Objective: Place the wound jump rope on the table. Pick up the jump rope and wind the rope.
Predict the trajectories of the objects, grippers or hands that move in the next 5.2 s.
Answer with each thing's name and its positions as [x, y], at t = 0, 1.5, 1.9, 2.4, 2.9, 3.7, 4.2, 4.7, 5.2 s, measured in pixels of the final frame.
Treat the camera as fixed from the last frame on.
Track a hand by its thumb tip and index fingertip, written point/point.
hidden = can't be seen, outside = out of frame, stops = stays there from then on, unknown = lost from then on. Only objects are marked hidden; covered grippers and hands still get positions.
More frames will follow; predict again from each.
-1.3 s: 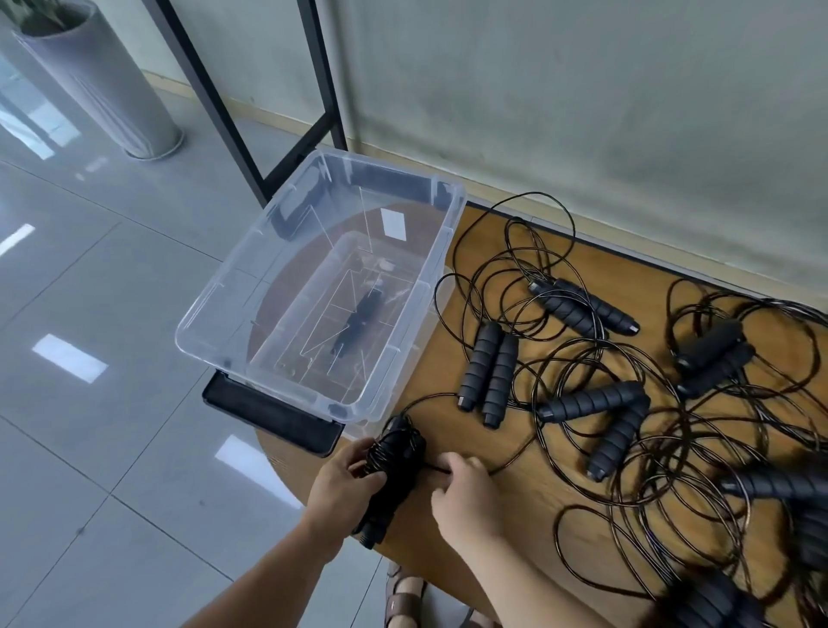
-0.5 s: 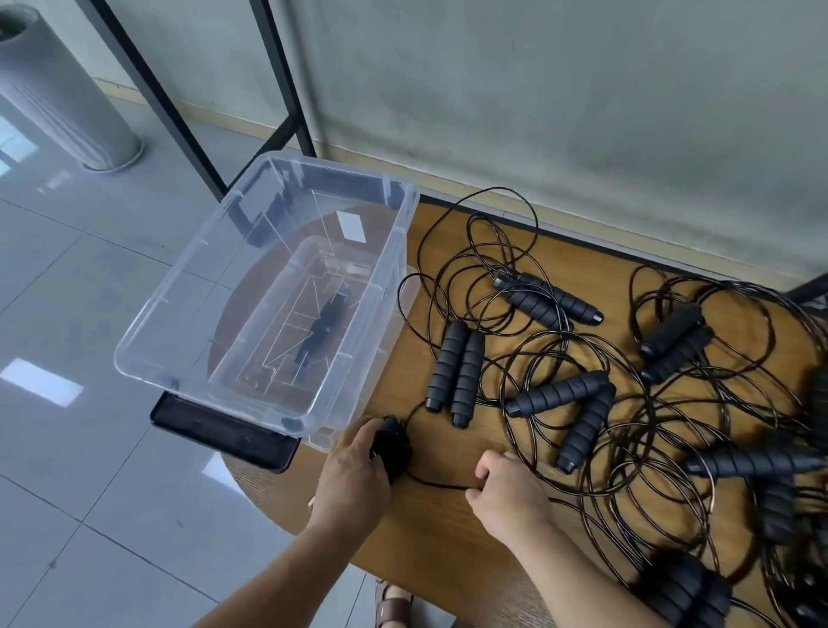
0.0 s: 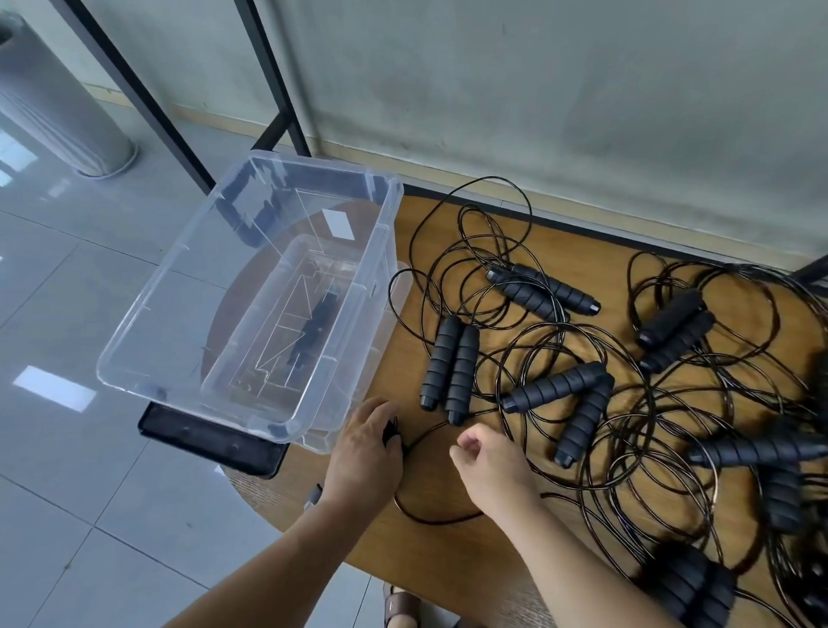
wound black jump rope: [386, 440] [337, 535] [337, 535] hidden hidden hidden hidden hidden hidden
black jump rope with foam handles: [450, 366] [607, 226] hidden hidden hidden hidden hidden hidden hidden
left hand: [392, 429]/[401, 396] [609, 119]/[609, 192] unknown
right hand: [453, 441]/[456, 440] [606, 284]/[642, 222] outside unknown

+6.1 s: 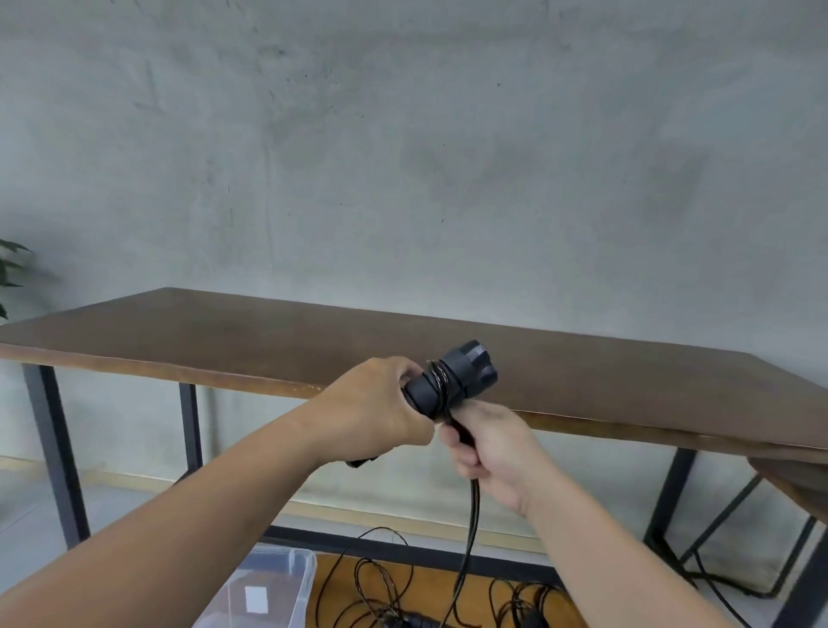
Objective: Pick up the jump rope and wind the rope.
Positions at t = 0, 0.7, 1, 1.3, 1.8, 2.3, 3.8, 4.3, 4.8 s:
black jump rope with foam handles: [437, 388] [427, 432] [439, 442] [418, 382] [366, 393] [329, 432] [411, 339] [408, 355] [419, 409]
left hand: [433, 423]/[437, 394] [412, 418]/[424, 390] [406, 437]/[420, 435] [390, 416]/[398, 407] [338, 392]/[343, 376] [316, 412]/[337, 399] [370, 339]/[384, 313] [370, 347]/[380, 331] [384, 403]/[391, 397]
right hand: [446, 402]/[433, 420] [429, 426]/[438, 431] [430, 421]/[447, 402] [422, 391]/[426, 401] [346, 462]/[334, 493] [327, 436]/[329, 442] [399, 379]/[394, 394] [414, 385]/[414, 405] [436, 433]/[444, 442]

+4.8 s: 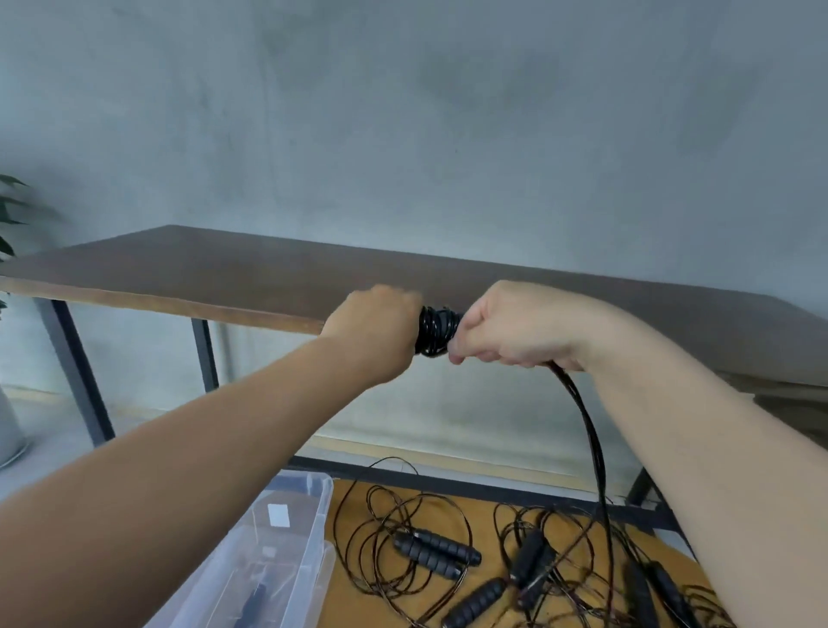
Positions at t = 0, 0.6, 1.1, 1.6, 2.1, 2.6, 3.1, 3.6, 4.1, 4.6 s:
black jump rope with foam handles: [436, 331] [473, 393] [473, 378] [450, 371] [468, 450] [470, 412] [457, 408] [471, 454] [493, 475] [461, 411]
left hand: [399, 327]/[406, 320] [443, 389]/[442, 394] [462, 431]/[460, 406] [464, 400]/[443, 378] [460, 462]/[480, 425] [497, 454]/[487, 424] [473, 436]/[461, 394] [482, 487]/[463, 444] [506, 518]/[493, 483] [488, 443]/[466, 376]
right hand: [455, 354]/[462, 363] [475, 365]/[487, 349] [500, 379]/[505, 383] [469, 419]/[476, 451] [481, 417]/[491, 413] [495, 416]/[491, 427] [475, 455]/[483, 481] [473, 451]/[487, 441] [469, 414]/[487, 422] [479, 439]/[466, 463]

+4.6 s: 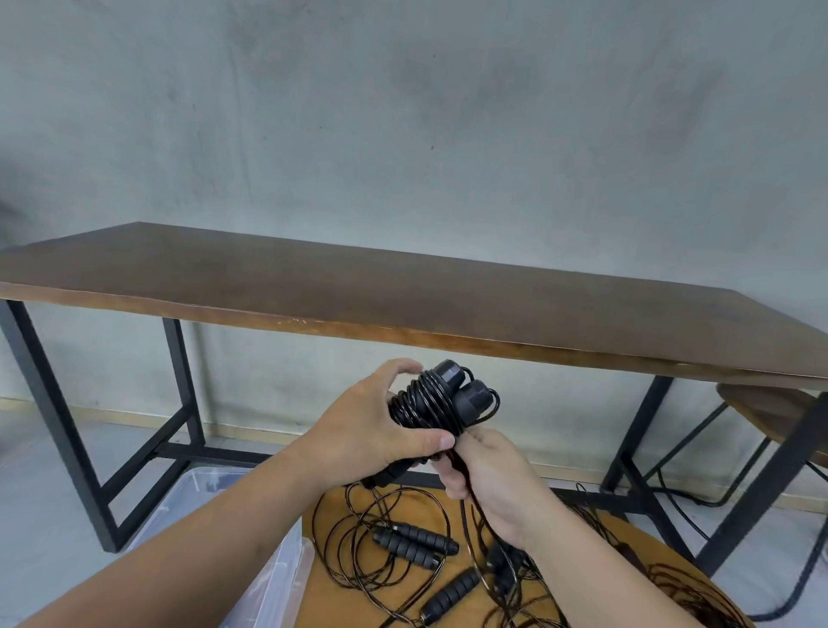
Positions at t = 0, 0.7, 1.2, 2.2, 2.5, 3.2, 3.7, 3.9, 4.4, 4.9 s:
black jump rope with foam handles: [430, 407] [438, 435] [446, 454] [475, 437] [475, 447] [456, 456] [458, 427] [459, 430] [455, 429] [466, 445]
left hand: [454, 437]/[434, 372] [435, 446]/[445, 390] [474, 470]/[456, 419] [484, 441]/[464, 413] [479, 456]/[464, 423] [478, 492]/[455, 446] [479, 454]/[449, 402] [478, 451]/[446, 397] [478, 448]/[444, 402] [491, 464]/[458, 398]
right hand: [448, 434]/[434, 458] [451, 454]/[447, 460] [459, 460]/[460, 458] [472, 440]/[476, 419] [469, 434]/[466, 418] [472, 441]/[460, 424] [512, 428]/[481, 447] [495, 431]/[475, 469] [462, 434]/[437, 433] [489, 409]/[493, 405]

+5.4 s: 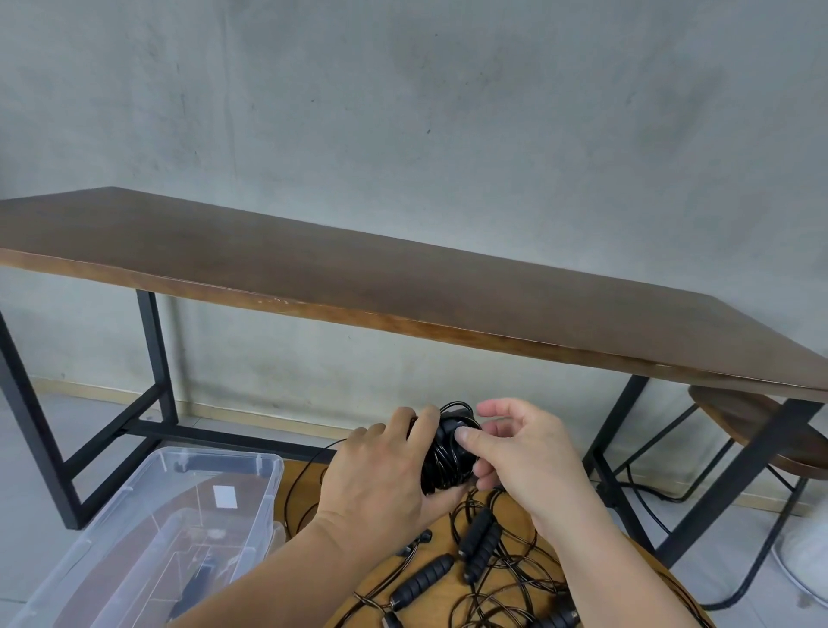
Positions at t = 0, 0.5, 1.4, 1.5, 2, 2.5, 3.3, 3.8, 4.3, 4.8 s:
black jump rope with foam handles: [445, 452] [440, 456] [436, 446] [437, 449] [438, 463] [440, 470] [452, 457] [447, 425] [451, 440] [445, 457]
left hand: [477, 480]/[438, 415] [471, 479]/[439, 407] [460, 460]/[427, 406] [460, 460]/[430, 408] [458, 477]/[434, 420] [457, 485]/[434, 424] [457, 474]/[445, 407] [458, 441]/[436, 381] [483, 462]/[445, 391] [471, 471]/[443, 412]
right hand: [461, 426]/[473, 406] [459, 430]/[461, 423] [441, 445]/[445, 417] [442, 442]/[437, 422] [438, 450]/[423, 435] [440, 457]/[429, 444] [407, 558]/[420, 582] [469, 441]/[499, 423] [454, 414]/[453, 416] [452, 430]/[439, 414]

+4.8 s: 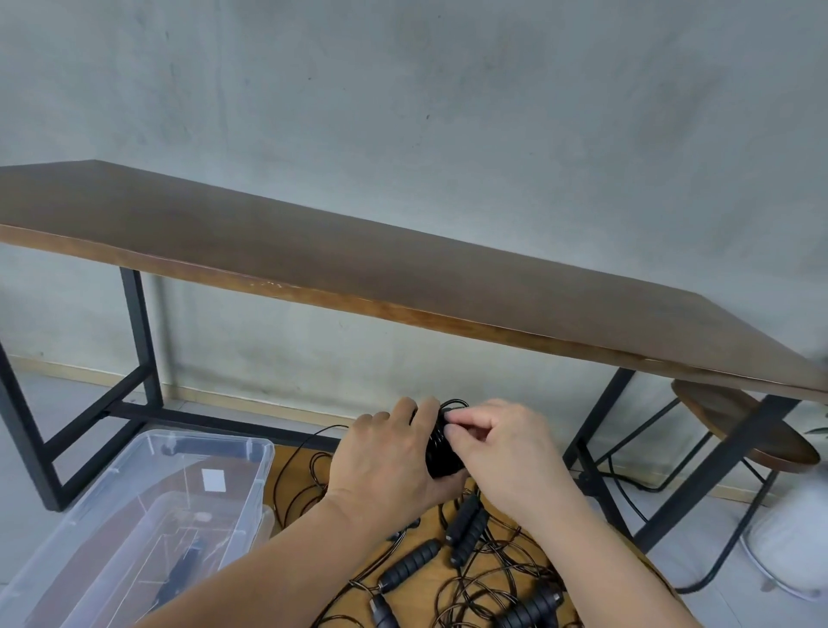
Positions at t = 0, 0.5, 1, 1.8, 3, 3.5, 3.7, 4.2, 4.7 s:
black jump rope with foam handles: [442, 444] [443, 455] [439, 467] [447, 462] [464, 429] [450, 418] [444, 416] [439, 418] [442, 456]
left hand: [468, 458]/[440, 399] [466, 473]/[441, 411] [458, 489]/[440, 424] [470, 482]/[440, 424] [485, 442]/[446, 401] [448, 430]/[438, 385] [466, 446]/[438, 379] [445, 437]/[425, 376] [444, 427]/[446, 437]
right hand: [450, 417]/[437, 401] [437, 447]/[434, 451] [436, 456]/[439, 471] [454, 452]/[441, 473] [480, 429]/[481, 427] [436, 440]/[465, 481] [454, 453]/[468, 492] [441, 446]/[449, 462] [475, 403]/[447, 418]

